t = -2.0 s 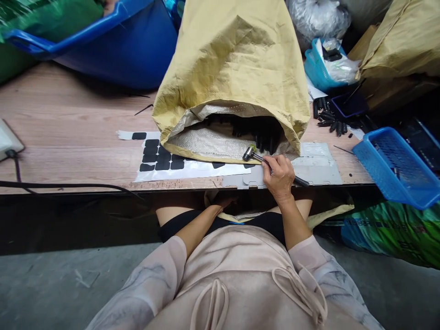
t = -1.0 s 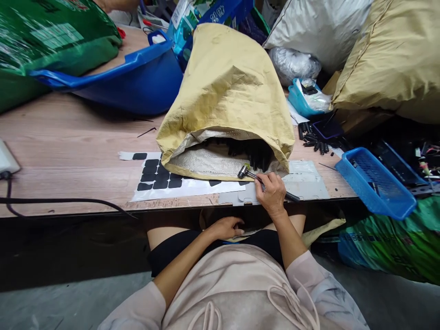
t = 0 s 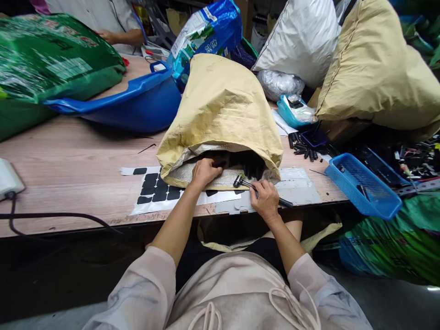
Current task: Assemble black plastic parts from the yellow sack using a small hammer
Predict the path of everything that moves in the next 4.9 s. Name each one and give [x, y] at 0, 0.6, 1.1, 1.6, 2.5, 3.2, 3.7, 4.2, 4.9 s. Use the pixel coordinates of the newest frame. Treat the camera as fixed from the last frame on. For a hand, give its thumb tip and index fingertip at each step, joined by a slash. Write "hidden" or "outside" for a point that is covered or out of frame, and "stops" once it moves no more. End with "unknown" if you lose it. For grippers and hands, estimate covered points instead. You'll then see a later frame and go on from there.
small hammer: [252, 187] [253, 187] [248, 196] [251, 198] [256, 187] [255, 191] stops
black plastic part: [220, 164] [228, 192] [228, 192] [228, 192] [230, 194] hidden hidden hidden hidden
left hand: [220, 169]/[218, 167] [229, 196]/[231, 192] [229, 195]/[232, 191] [229, 195]/[232, 191] [227, 197]/[226, 193] [235, 230]/[234, 230] [230, 226]/[227, 225] [246, 224]/[246, 227] [223, 176]/[222, 173]
right hand: [252, 187]/[251, 184] [254, 186]/[252, 182] [248, 197]/[241, 189] [252, 198]/[245, 191] [256, 187]/[254, 183] [253, 190]/[252, 186] stops

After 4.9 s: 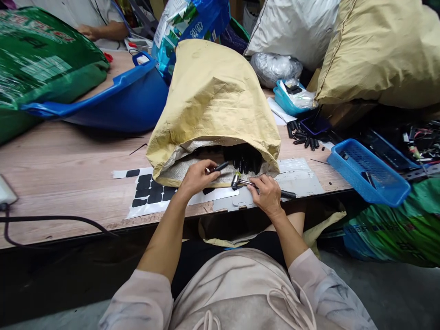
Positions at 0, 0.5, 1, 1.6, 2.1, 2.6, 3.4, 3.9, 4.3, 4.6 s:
small hammer: [253, 185] [253, 183] [242, 192] [249, 187] [252, 183] [253, 183] [252, 183] [252, 183] [253, 183] [255, 180]
black plastic part: [219, 168] [223, 189] [221, 189] [223, 189] [220, 190] [246, 232] hidden hidden hidden hidden
black plastic part: hidden hidden [210, 168] [210, 168] [210, 168] [210, 168] [210, 168] [208, 166] [213, 168] [222, 186]
left hand: [220, 172]/[218, 169] [223, 192]/[222, 188] [225, 193]/[223, 190] [224, 194]/[223, 189] [220, 194]/[220, 189] [245, 239]/[246, 233] [238, 219]/[236, 226] [219, 169]/[212, 177] [215, 172]/[211, 173] [220, 188]/[220, 184]
right hand: [249, 185]/[249, 180] [251, 183]/[251, 181] [241, 193]/[233, 185] [247, 189]/[242, 181] [249, 182]/[249, 179] [249, 183]/[249, 179] [249, 183]/[249, 179] [249, 183]/[249, 179] [249, 183]/[249, 180] [253, 180]/[254, 177]

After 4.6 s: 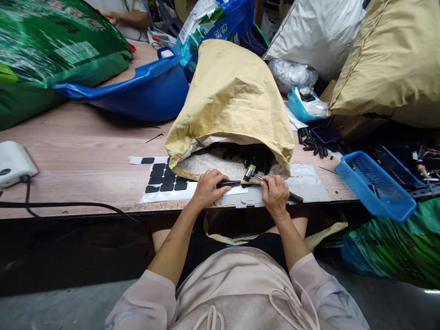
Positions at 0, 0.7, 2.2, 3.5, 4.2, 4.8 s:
small hammer: [263, 181] [249, 189] [259, 182] stops
black plastic part: [229, 183] [229, 184] [246, 210] hidden hidden hidden
left hand: [228, 185]/[228, 181] [232, 189]/[230, 185] [245, 211]/[244, 209] [233, 247]/[228, 242] [249, 240]/[245, 243] [221, 219]/[215, 223]
right hand: [262, 180]/[262, 178] [247, 190]/[239, 182] [257, 182]/[255, 176] stops

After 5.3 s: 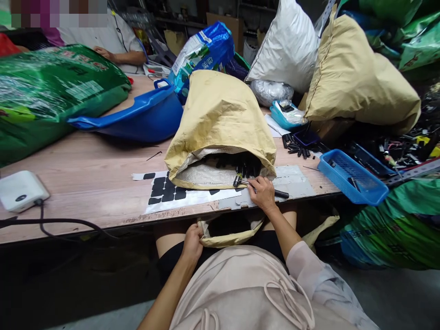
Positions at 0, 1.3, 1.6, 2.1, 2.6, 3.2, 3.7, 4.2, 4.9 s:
small hammer: [252, 185] [254, 185] [254, 186] [251, 188] [236, 189] [251, 180] stops
black plastic part: hidden hidden [219, 174] [224, 187] [222, 187] [223, 185] hidden hidden hidden
left hand: [204, 231]/[198, 233] [221, 168]/[219, 169] [220, 176]/[220, 174] [222, 189]/[223, 186] [223, 190]/[222, 187] [222, 189]/[222, 186] [234, 228]/[234, 229] unknown
right hand: [248, 184]/[247, 181] [251, 185]/[249, 183] [251, 185]/[250, 184] [250, 186]/[245, 178] [236, 188]/[226, 183] [249, 180]/[245, 176] stops

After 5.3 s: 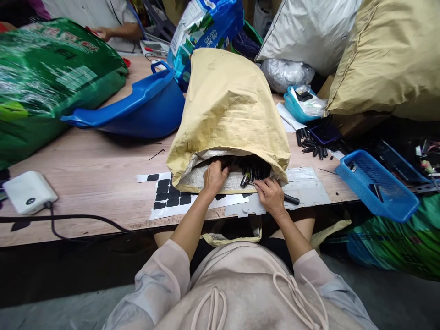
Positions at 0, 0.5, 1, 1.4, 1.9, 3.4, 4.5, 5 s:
small hammer: [259, 186] [261, 185] [248, 193] [249, 194] [258, 188] [258, 188] stops
black plastic part: [225, 165] [230, 190] [229, 189] [230, 189] [231, 189] hidden hidden hidden
left hand: [226, 168]/[224, 168] [232, 193]/[231, 189] [232, 191]/[232, 187] [233, 191]/[233, 188] [233, 191]/[233, 187] [235, 234]/[233, 232] [235, 166]/[234, 160] [231, 184]/[230, 179]
right hand: [258, 185]/[254, 181] [258, 184]/[255, 179] [247, 192]/[240, 184] [247, 193]/[239, 186] [255, 186]/[250, 180] [255, 188]/[252, 183] stops

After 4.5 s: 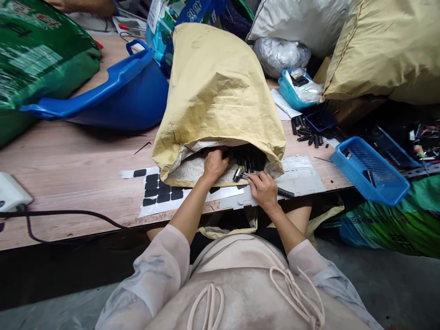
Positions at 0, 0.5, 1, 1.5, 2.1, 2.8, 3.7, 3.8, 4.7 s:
small hammer: [253, 181] [252, 183] [240, 180] [243, 180] [256, 180] stops
black plastic part: hidden [225, 173] [222, 173] [224, 173] [226, 172] [236, 224] hidden hidden hidden
left hand: [228, 157]/[227, 151] [224, 176]/[224, 171] [226, 176]/[225, 173] [226, 176]/[225, 172] [225, 176]/[224, 173] [232, 224]/[232, 222] [239, 199]/[240, 204] [234, 172]/[234, 175] [223, 175]/[224, 171]
right hand: [250, 179]/[247, 174] [250, 181]/[246, 176] [237, 178]/[230, 171] [241, 177]/[234, 171] [253, 178]/[250, 175] stops

